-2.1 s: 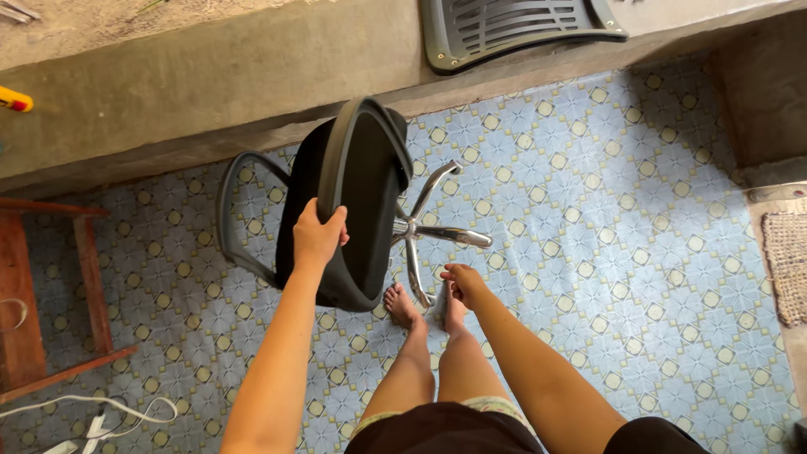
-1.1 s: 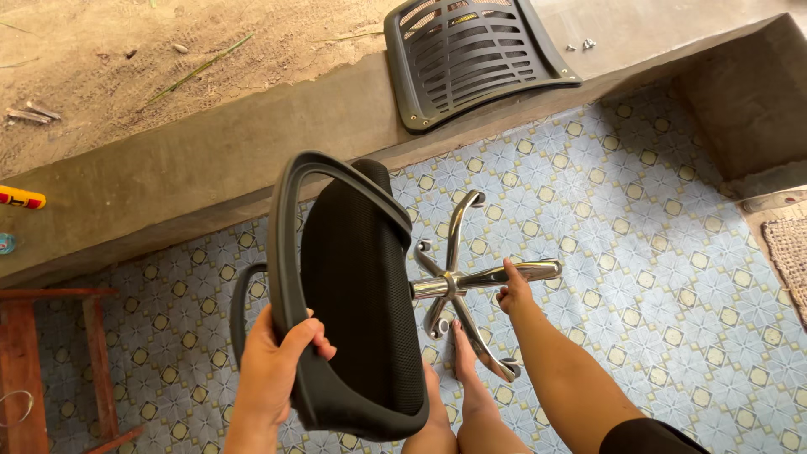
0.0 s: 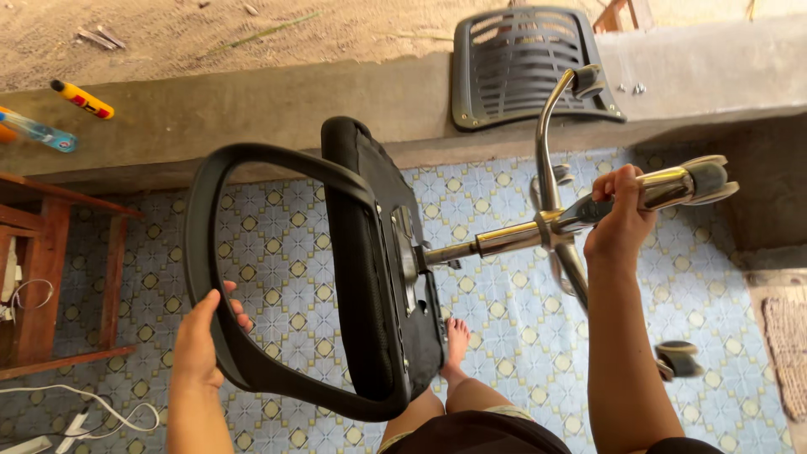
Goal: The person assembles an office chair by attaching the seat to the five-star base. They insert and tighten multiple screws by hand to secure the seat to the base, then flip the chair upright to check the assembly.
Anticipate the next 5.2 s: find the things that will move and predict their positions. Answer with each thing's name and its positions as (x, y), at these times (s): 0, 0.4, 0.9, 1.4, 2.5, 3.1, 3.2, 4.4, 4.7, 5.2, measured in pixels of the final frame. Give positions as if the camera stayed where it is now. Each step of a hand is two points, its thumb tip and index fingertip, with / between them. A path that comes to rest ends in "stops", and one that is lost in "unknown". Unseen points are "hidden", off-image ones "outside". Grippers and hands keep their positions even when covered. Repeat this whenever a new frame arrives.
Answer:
black office chair with chrome five-star base: (414, 259) (421, 235) (401, 209) (365, 195) (362, 71) (371, 75) (372, 72) (363, 49) (361, 58) (366, 52)
left hand: (213, 295)/(229, 289) (239, 335)/(246, 320) (305, 373)/(295, 352) (305, 389)/(296, 370) (369, 213)/(376, 215) (385, 210)/(379, 207) (386, 211)/(384, 207) (338, 135)/(321, 126) (335, 107)/(323, 89) (349, 94)/(332, 66)
right hand: (625, 170)/(618, 190) (555, 103)/(553, 132) (388, 58)/(405, 79) (234, 38)/(285, 73) outside (290, 13)/(302, 12) (291, 16)/(303, 14) (326, 80)/(332, 63) (339, 80)/(335, 62) (339, 71)/(335, 47)

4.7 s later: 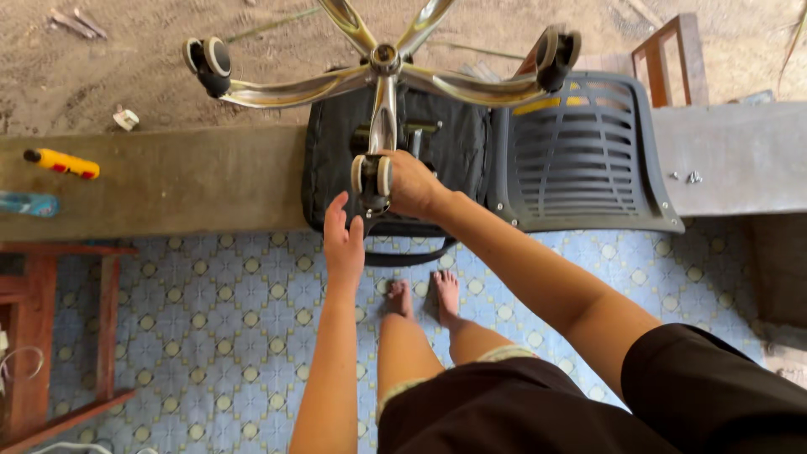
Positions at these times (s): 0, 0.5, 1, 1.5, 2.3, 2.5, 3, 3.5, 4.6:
black office chair with chrome five-star base: (388, 132) (395, 131) (394, 135) (424, 125) (424, 125) (424, 125) (431, 128) (428, 130) (437, 134)
small dark Allen key: hidden hidden hidden (515, 227) (504, 231) (494, 228) (493, 221) (487, 230) (484, 226)
left hand: (359, 220)/(346, 195) (381, 232)/(363, 192) (385, 202)/(370, 173) (475, 240)/(470, 226) (491, 232)/(492, 235) (471, 231)/(469, 228) (453, 241)/(450, 211) (399, 182)/(399, 185) (404, 134)/(423, 120)
right hand: (369, 203)/(366, 185) (371, 200)/(369, 180) (485, 235)/(488, 236) (521, 235)/(524, 221) (515, 227)/(506, 227) (503, 222)/(498, 228) (495, 222)/(494, 225) stops

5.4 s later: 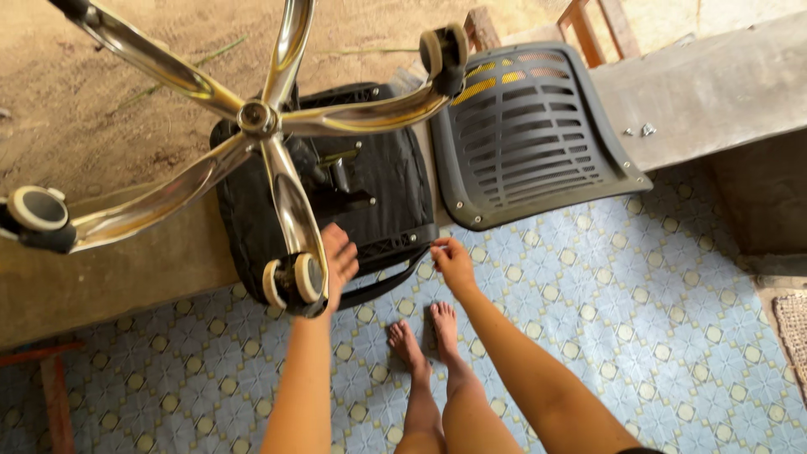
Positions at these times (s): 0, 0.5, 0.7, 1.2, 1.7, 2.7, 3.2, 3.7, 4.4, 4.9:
small dark Allen key: (427, 243) (421, 234) (421, 233) (419, 232) (420, 232) (421, 233) (427, 232) (417, 224) (423, 229) (426, 232)
left hand: (331, 238)/(341, 231) (386, 268)/(375, 237) (386, 268)/(379, 237) unknown
right hand: (433, 248)/(434, 245) (423, 238)/(426, 235) (421, 240)/(424, 237) (419, 235)/(424, 231) (420, 232)/(417, 229) (428, 224)/(431, 235) (433, 222)/(437, 233) (412, 220)/(423, 212) (408, 251)/(412, 247) (437, 227)/(436, 228)

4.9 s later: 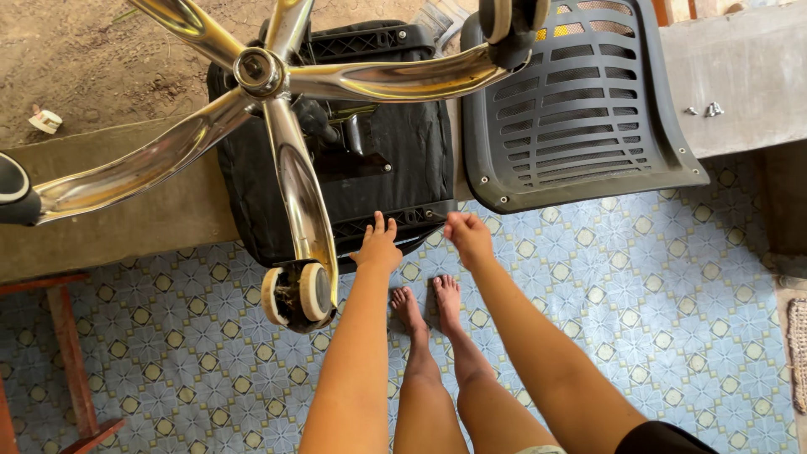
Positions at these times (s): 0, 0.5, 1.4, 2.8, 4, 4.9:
small dark Allen key: (439, 218) (426, 204) (441, 217) (438, 223) hidden (423, 202)
right hand: (451, 214)/(449, 215) (417, 191)/(426, 191) (452, 219)/(454, 214) (438, 238)/(445, 224) (422, 230)/(417, 229) (416, 194)/(422, 192)

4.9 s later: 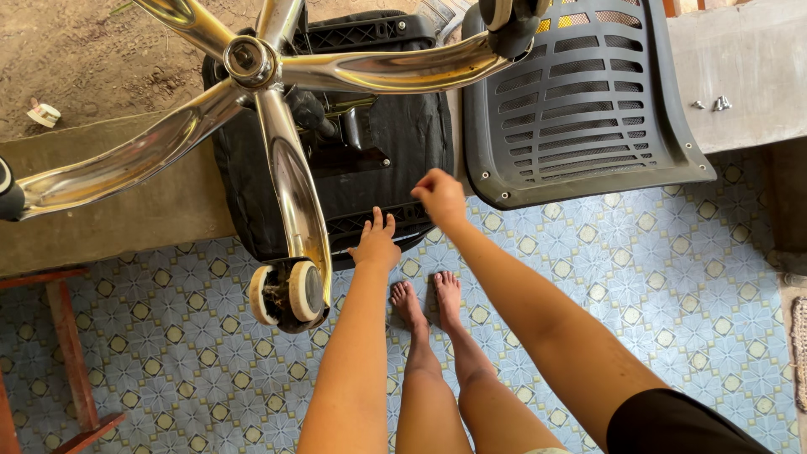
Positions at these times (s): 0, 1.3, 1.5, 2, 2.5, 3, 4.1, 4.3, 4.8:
small dark Allen key: (422, 201) (436, 204) (435, 208) (433, 220) (436, 200) hidden hidden (431, 219) (439, 217)
right hand: (416, 192)/(421, 190) (438, 186)/(440, 184) (413, 203)/(415, 195) (436, 237)/(435, 229) (435, 185)/(435, 182) (426, 230)/(420, 229) (421, 227)/(415, 226) (430, 240)/(429, 232) (445, 228)/(450, 226)

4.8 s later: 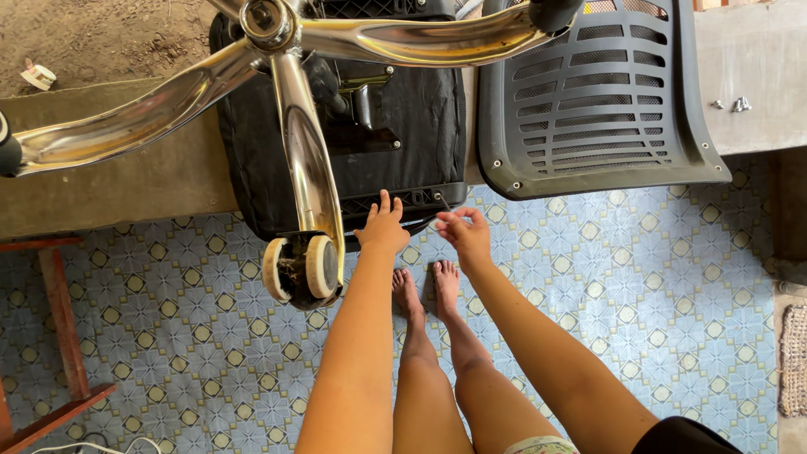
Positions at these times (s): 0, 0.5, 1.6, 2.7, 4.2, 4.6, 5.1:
small dark Allen key: (445, 206) (441, 185) (453, 202) hidden hidden hidden (439, 210)
right hand: (451, 217)/(456, 215) (438, 174)/(446, 165) (449, 205)/(452, 203) (422, 218)/(424, 210) (419, 191)/(413, 188) (422, 213)/(419, 211) (439, 219)/(449, 204)

